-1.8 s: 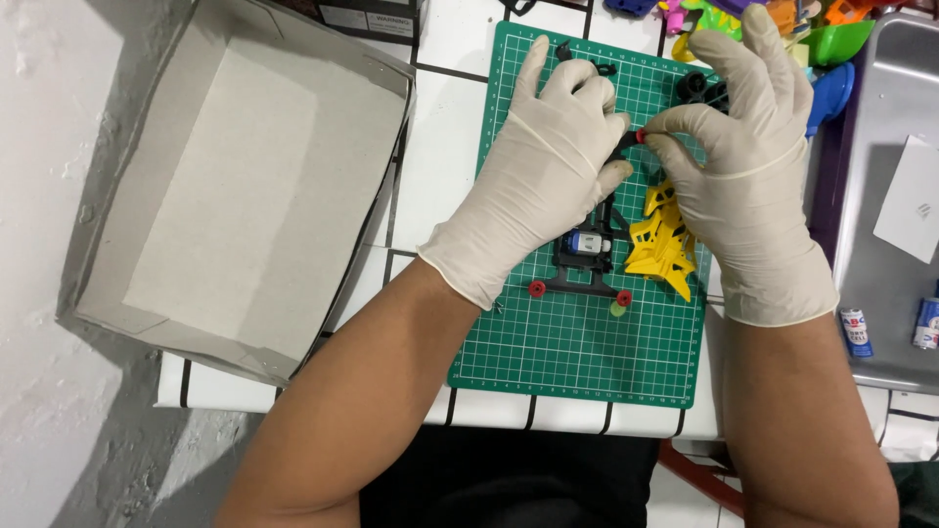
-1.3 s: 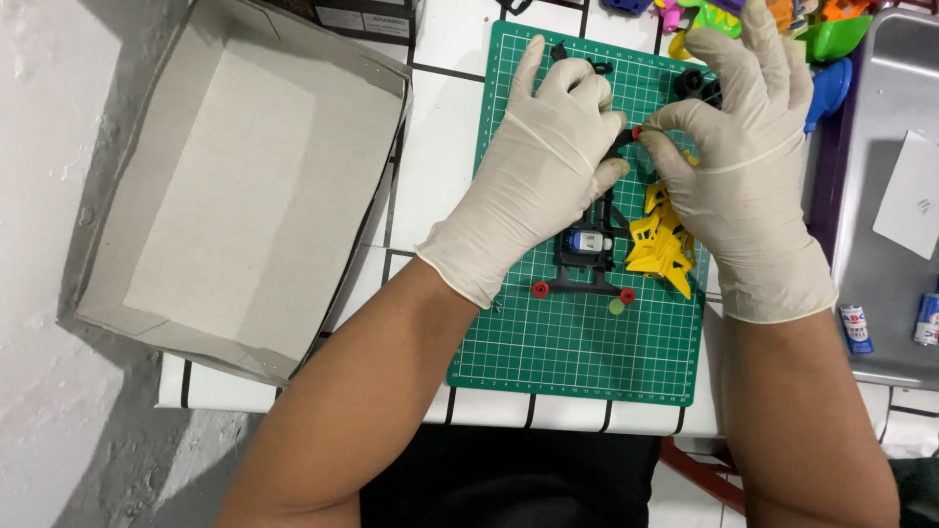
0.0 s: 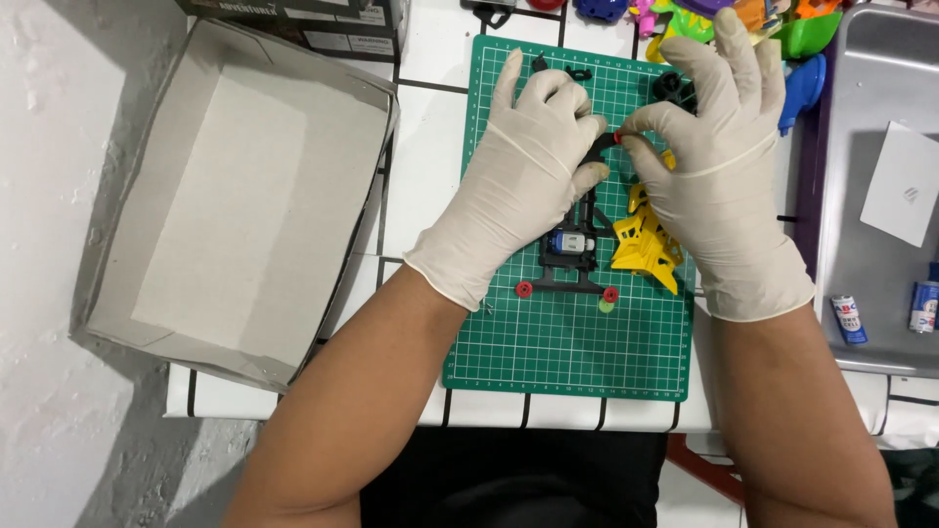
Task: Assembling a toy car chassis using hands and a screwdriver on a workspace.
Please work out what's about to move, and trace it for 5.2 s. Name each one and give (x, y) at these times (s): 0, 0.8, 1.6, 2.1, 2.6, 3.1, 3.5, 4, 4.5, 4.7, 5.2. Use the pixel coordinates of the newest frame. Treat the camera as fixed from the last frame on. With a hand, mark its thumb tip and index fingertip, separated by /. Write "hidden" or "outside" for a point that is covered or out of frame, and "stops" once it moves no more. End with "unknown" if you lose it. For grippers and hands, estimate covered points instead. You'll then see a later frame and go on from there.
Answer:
black toy car chassis with red rollers: (575, 226) (578, 228) (585, 282) (585, 282) (585, 282) (585, 282) (585, 282) (585, 282) (585, 282) (550, 268) (543, 239)
tiny silver screw: hidden hidden hidden hidden hidden (639, 147) (639, 151) (640, 133) (641, 116) (606, 99) (533, 130)
left hand: (609, 168)/(592, 129) (608, 169)/(593, 127) (519, 48)/(505, 9) (543, 59)/(531, 21) (558, 75)/(555, 40) (648, 149)/(643, 138) (635, 139)/(633, 151) (640, 143)/(633, 141) (575, 128)/(598, 82) (578, 153)/(556, 66) (563, 171)/(529, 104)
right hand: (625, 127)/(635, 127) (632, 123)/(640, 129) (499, 321)/(504, 326) (483, 312)/(489, 312) (509, 280)/(519, 275) (645, 141)/(653, 142) (634, 150)/(652, 137) (631, 147)/(646, 144) (641, 106)/(658, 112) (601, 93)/(615, 94) (535, 127)/(538, 128)

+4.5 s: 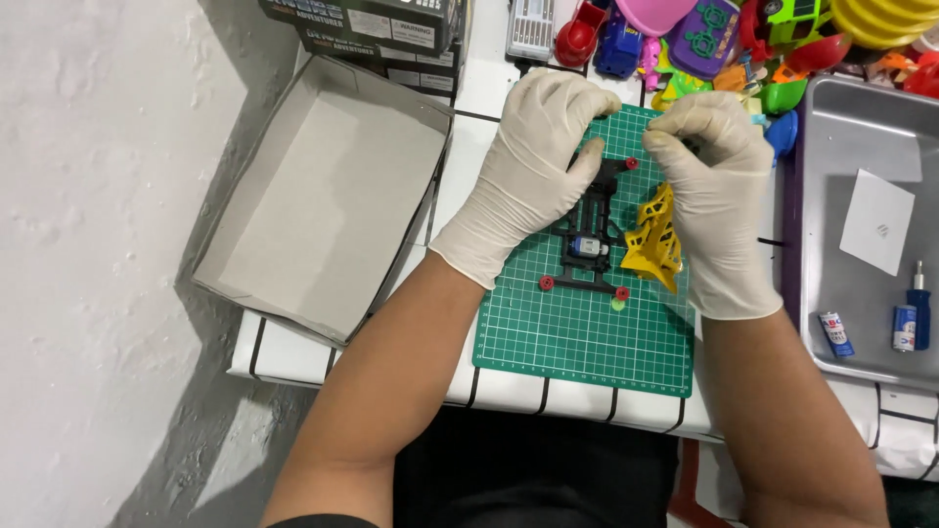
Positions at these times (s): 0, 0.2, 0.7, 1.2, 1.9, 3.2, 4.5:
black toy car chassis with red rollers: (590, 226) (578, 227) (571, 220) (571, 219) (574, 214) (586, 219) (599, 226)
tiny silver screw: (646, 135) (620, 122) (560, 151) (564, 151) (571, 145) hidden hidden
left hand: (594, 145)/(613, 109) (594, 171)/(579, 103) (580, 189)/(554, 135) (583, 189)/(554, 139) (597, 182)/(564, 143) (591, 187)/(562, 141) (585, 191)/(561, 147)
right hand: (645, 128)/(658, 131) (615, 119)/(625, 119) (560, 149)/(563, 149) (574, 149)/(568, 147) (577, 144)/(573, 140) (569, 153)/(568, 149) (569, 154)/(576, 156)

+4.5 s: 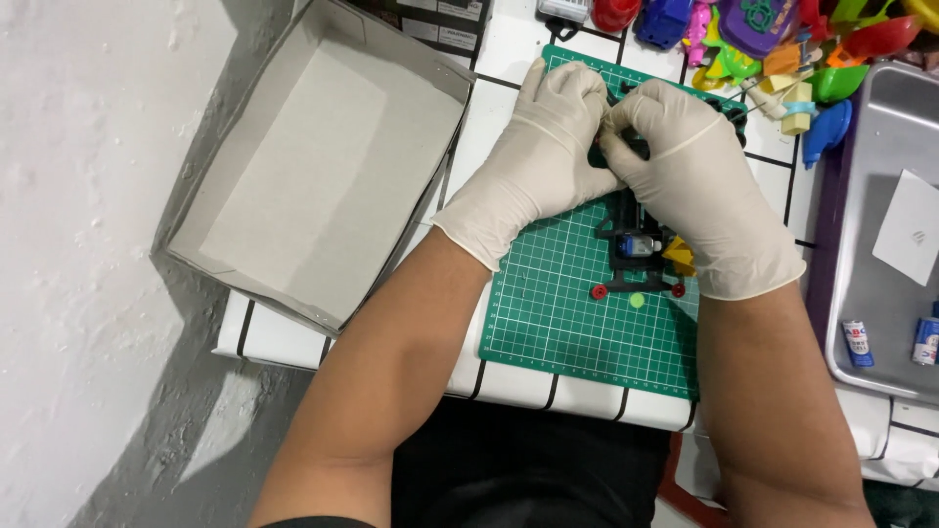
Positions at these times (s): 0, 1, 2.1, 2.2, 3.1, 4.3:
black toy car chassis with red rollers: (635, 220) (640, 206) (645, 190) (645, 190) (635, 205) (632, 208)
tiny silver screw: hidden hidden hidden hidden (690, 283) (653, 278)
left hand: (616, 177)/(594, 126) (619, 169)/(595, 130) (635, 101)/(631, 68) (635, 101)/(633, 70) (654, 222)/(664, 164) (644, 244)/(655, 170)
right hand: (607, 135)/(615, 139) (715, 104)/(708, 84) (532, 281)/(540, 275) (530, 279)/(538, 273) (683, 282)/(688, 282) (656, 274)/(664, 272)

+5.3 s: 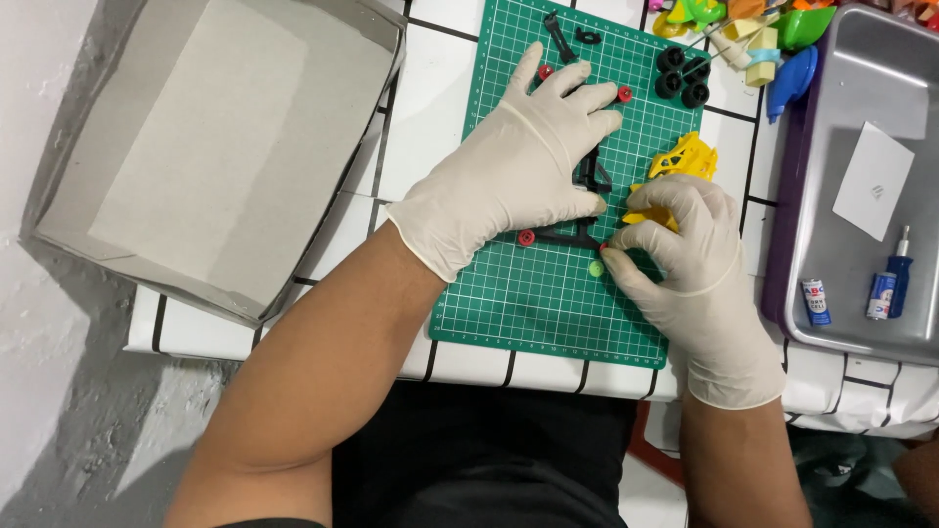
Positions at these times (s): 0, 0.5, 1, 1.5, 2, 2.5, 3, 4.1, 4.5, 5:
black toy car chassis with red rollers: (587, 172) (588, 172) (588, 172) (577, 160) (580, 162) (571, 165) (580, 150) (588, 144) stops
tiny silver screw: hidden hidden hidden hidden hidden (552, 232) (527, 238) (518, 236) stops
left hand: (600, 210)/(611, 126) (602, 212)/(612, 127) (602, 211)/(614, 126) (629, 94)/(616, 31) (623, 96)/(617, 37) (601, 110)/(597, 54) (599, 159)/(599, 77) (595, 157)/(595, 87) (596, 159)/(596, 86) (607, 162)/(596, 86)
right hand: (604, 247)/(623, 242) (605, 244)/(620, 241) (698, 228)/(684, 228) (502, 277)/(503, 269) (470, 274)/(481, 263) (550, 224)/(558, 223) (517, 225)/(524, 226) (513, 220)/(512, 227) (510, 224)/(510, 226) (506, 223)/(512, 225)

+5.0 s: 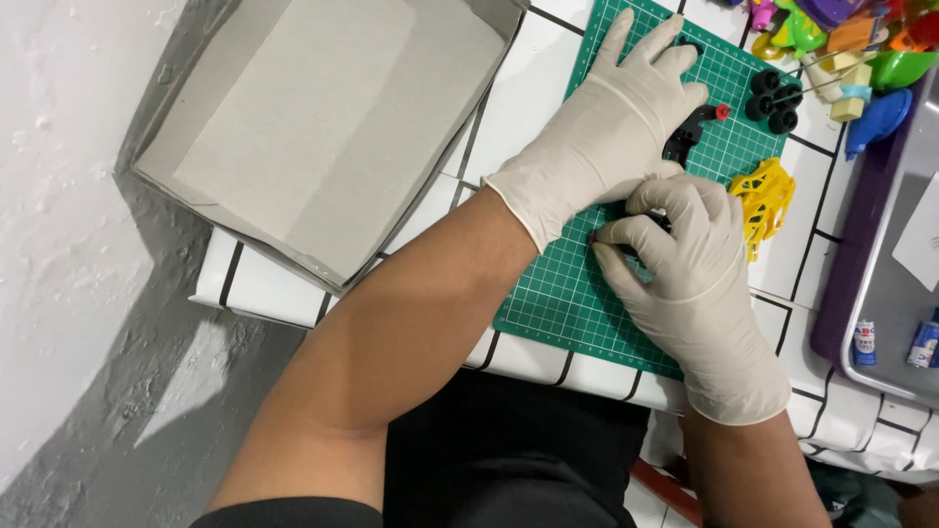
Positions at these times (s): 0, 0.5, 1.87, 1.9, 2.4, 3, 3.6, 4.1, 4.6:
black toy car chassis with red rollers: (675, 153) (676, 150) (676, 180) (676, 180) (670, 183) (676, 179) (688, 179) stops
blue-handled screwdriver: hidden hidden outside outside outside outside (899, 71) (885, 69) (886, 70)
left hand: (690, 178)/(692, 100) (680, 176)/(692, 102) (678, 133)/(629, 124) (676, 139)/(621, 135) (675, 170)/(626, 150) (684, 160)/(636, 163) (707, 211)/(704, 114) stops
right hand: (599, 226)/(610, 230) (599, 234)/(618, 235) outside outside outside outside (892, 87)/(937, 27) (877, 84)/(923, 27) (881, 83)/(925, 28)

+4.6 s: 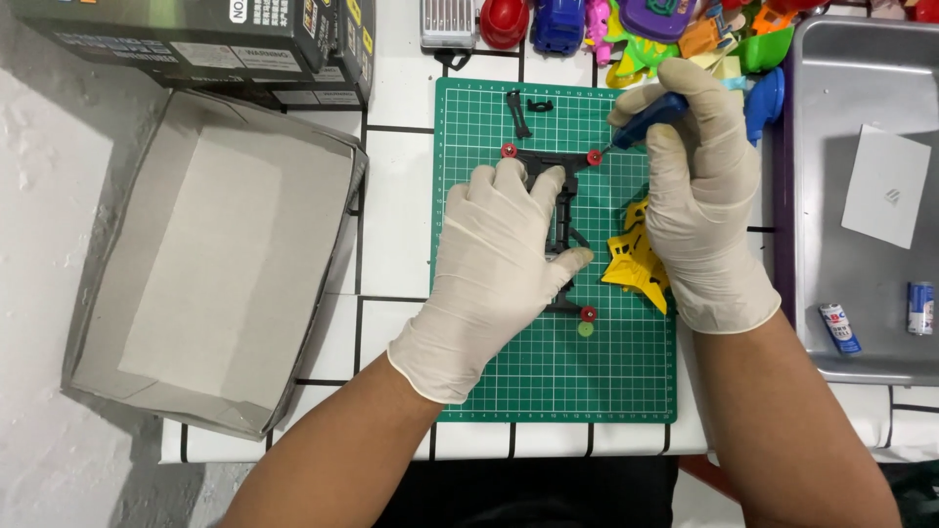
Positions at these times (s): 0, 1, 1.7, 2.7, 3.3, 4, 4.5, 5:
blue-handled screwdriver: (643, 122) (634, 128) (631, 132) (619, 146) (567, 117) (550, 119) (543, 122) (525, 127)
left hand: (591, 253)/(552, 172) (590, 249)/(553, 171) (588, 252)/(553, 170) (585, 249)/(555, 171) (588, 264)/(544, 171) (563, 265)/(544, 183) (550, 278)/(543, 183) (558, 269)/(542, 180)
right hand: (659, 124)/(665, 73) (650, 122)/(652, 80) (641, 129)/(643, 88) (624, 149)/(610, 105) (582, 117)/(578, 72) (562, 121)/(561, 68) (555, 121)/(556, 70) (546, 133)/(534, 86)

